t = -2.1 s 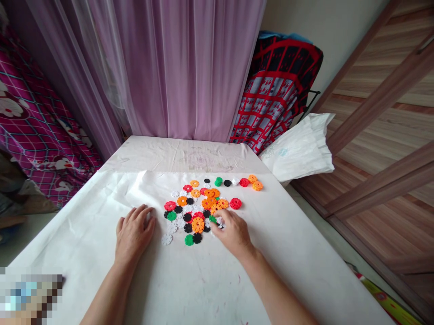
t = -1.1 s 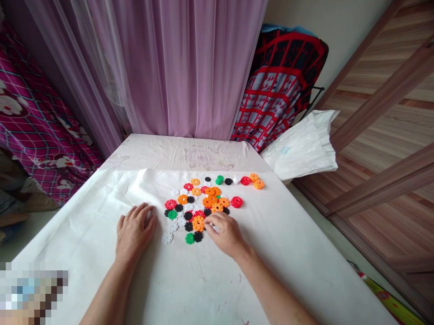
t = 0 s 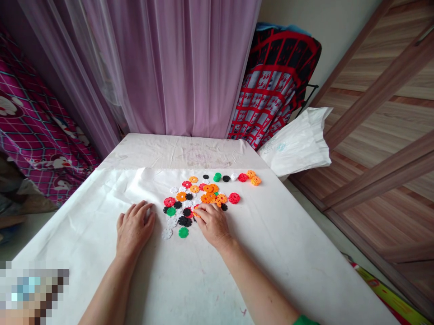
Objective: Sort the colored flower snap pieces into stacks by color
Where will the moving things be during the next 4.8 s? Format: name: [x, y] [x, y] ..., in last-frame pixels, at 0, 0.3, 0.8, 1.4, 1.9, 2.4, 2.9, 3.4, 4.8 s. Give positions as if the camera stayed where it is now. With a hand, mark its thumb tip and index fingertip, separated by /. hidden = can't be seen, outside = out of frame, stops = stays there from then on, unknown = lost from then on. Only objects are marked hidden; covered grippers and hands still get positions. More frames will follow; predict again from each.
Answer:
orange flower snap piece: [198, 212] [236, 209] [242, 212] [243, 214] [243, 214] [243, 214] [243, 214] hidden hidden
orange flower snap piece: hidden hidden [214, 204] [214, 204] [214, 203] [214, 205] [211, 207] [221, 207] [239, 215]
right hand: [196, 215]/[191, 212] [232, 210]/[229, 208] [240, 216]/[238, 212] [201, 228]/[194, 221] [211, 206]/[211, 200] [213, 208]/[213, 202] [210, 211]/[211, 204] [221, 211]/[222, 199] [239, 217]/[236, 207]

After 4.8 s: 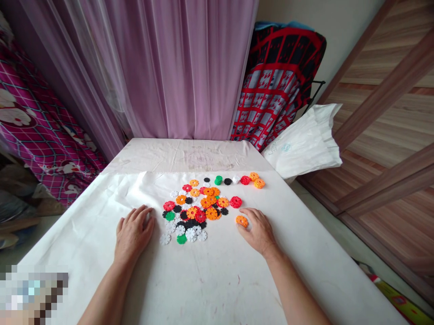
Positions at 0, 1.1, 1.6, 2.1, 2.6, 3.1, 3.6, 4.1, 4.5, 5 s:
orange flower snap piece: [212, 213] [244, 216] [243, 220] [240, 222] [240, 222] [240, 222] hidden hidden hidden hidden
orange flower snap piece: [224, 202] [224, 202] [224, 202] [224, 202] [222, 200] [244, 217] [242, 221] hidden hidden hidden
orange flower snap piece: hidden [216, 215] [216, 215] [216, 215] [216, 215] [216, 215] [216, 215] [216, 215] [216, 213] [242, 212]
black flower snap piece: hidden [216, 213] [216, 213] [216, 213] [216, 213] [216, 213] [216, 213] [215, 213] [213, 225] [213, 225]
right hand: [242, 222]/[238, 212] [244, 220]/[243, 208] [242, 225]/[238, 211] [237, 212]/[233, 206] [221, 205]/[219, 200] [246, 222]/[240, 215] [241, 225]/[234, 214] [214, 228]/[214, 212] [217, 217]/[217, 215] [240, 216]/[241, 207]

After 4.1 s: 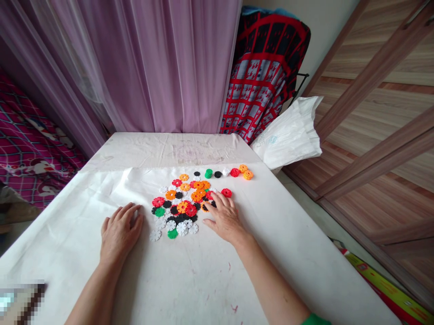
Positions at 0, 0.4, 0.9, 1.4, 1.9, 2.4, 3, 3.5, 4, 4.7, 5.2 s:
orange flower snap piece: [205, 208] [206, 206] [231, 203] [233, 210] [231, 212] [231, 212] [231, 213] [231, 213] [231, 213] hidden hidden
black flower snap piece: [205, 207] [203, 219] stops
orange flower snap piece: [182, 207] [182, 207] [182, 207] [182, 207] [182, 207] [182, 207] [179, 212] [185, 208] [237, 204] [233, 210] [231, 212]
right hand: [204, 221]/[204, 205] [207, 210]/[207, 208] [230, 207]/[231, 199] [234, 214]/[232, 205] [229, 216]/[227, 205] [212, 208]/[208, 203] [177, 216]/[179, 213] [182, 214]/[183, 201] [234, 209]/[233, 201] [232, 216]/[228, 206] [202, 189]/[199, 184]

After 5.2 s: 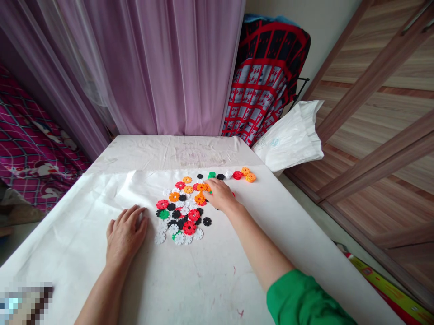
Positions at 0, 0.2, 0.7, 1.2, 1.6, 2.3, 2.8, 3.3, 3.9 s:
orange flower snap piece: hidden hidden [193, 213] [190, 214] [240, 208] [236, 213] [236, 214] hidden hidden
orange flower snap piece: hidden hidden [197, 224] [198, 223] [198, 223] [198, 223] [199, 224] [220, 213] [237, 213]
right hand: [206, 191]/[203, 186] [191, 195]/[193, 190] [193, 212]/[189, 208] [187, 218]/[184, 211] [240, 211]/[235, 203] [238, 215]/[232, 206] [198, 231]/[195, 218] [220, 219]/[218, 205] [240, 217]/[236, 202]

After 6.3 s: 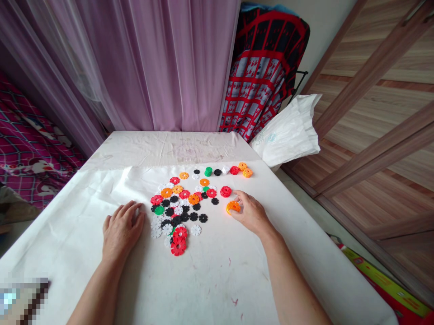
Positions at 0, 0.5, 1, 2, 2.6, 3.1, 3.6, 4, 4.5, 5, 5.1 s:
orange flower snap piece: [194, 199] [194, 199] [194, 199] [235, 200] [231, 209] stops
orange flower snap piece: [204, 182] [204, 182] [204, 182] [204, 182] [204, 182] [204, 182] [204, 182] [204, 182] [202, 181] [235, 203] [235, 205]
right hand: [234, 209]/[231, 194] [227, 208]/[232, 197] [226, 208]/[231, 202] [238, 206]/[233, 197] [249, 212]/[241, 211] [245, 215]/[235, 203] [235, 214]/[222, 210] [221, 187]/[217, 190] [201, 184]/[203, 179] [236, 209]/[233, 195] [236, 210]/[234, 196]

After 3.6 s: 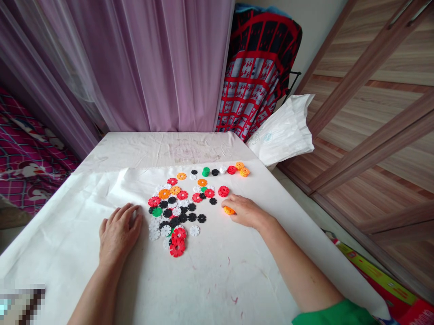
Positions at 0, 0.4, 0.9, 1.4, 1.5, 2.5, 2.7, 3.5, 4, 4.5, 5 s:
orange flower snap piece: [202, 182] [202, 182] [200, 182] [233, 203] [233, 205] hidden hidden [230, 209] hidden hidden hidden
light orange flower snap piece: [182, 176] [182, 176] [182, 176] [182, 176] [182, 176] [180, 176] [180, 179] [229, 198] [233, 208] [228, 210] [228, 210]
right hand: [234, 213]/[221, 210] [219, 187]/[215, 190] [199, 184]/[201, 180] [234, 208]/[231, 194] [234, 209]/[232, 195] [182, 181]/[178, 176] [180, 185]/[180, 175] [229, 193]/[231, 193] [232, 203]/[235, 202] [200, 195]/[197, 193] [173, 196]/[172, 187]

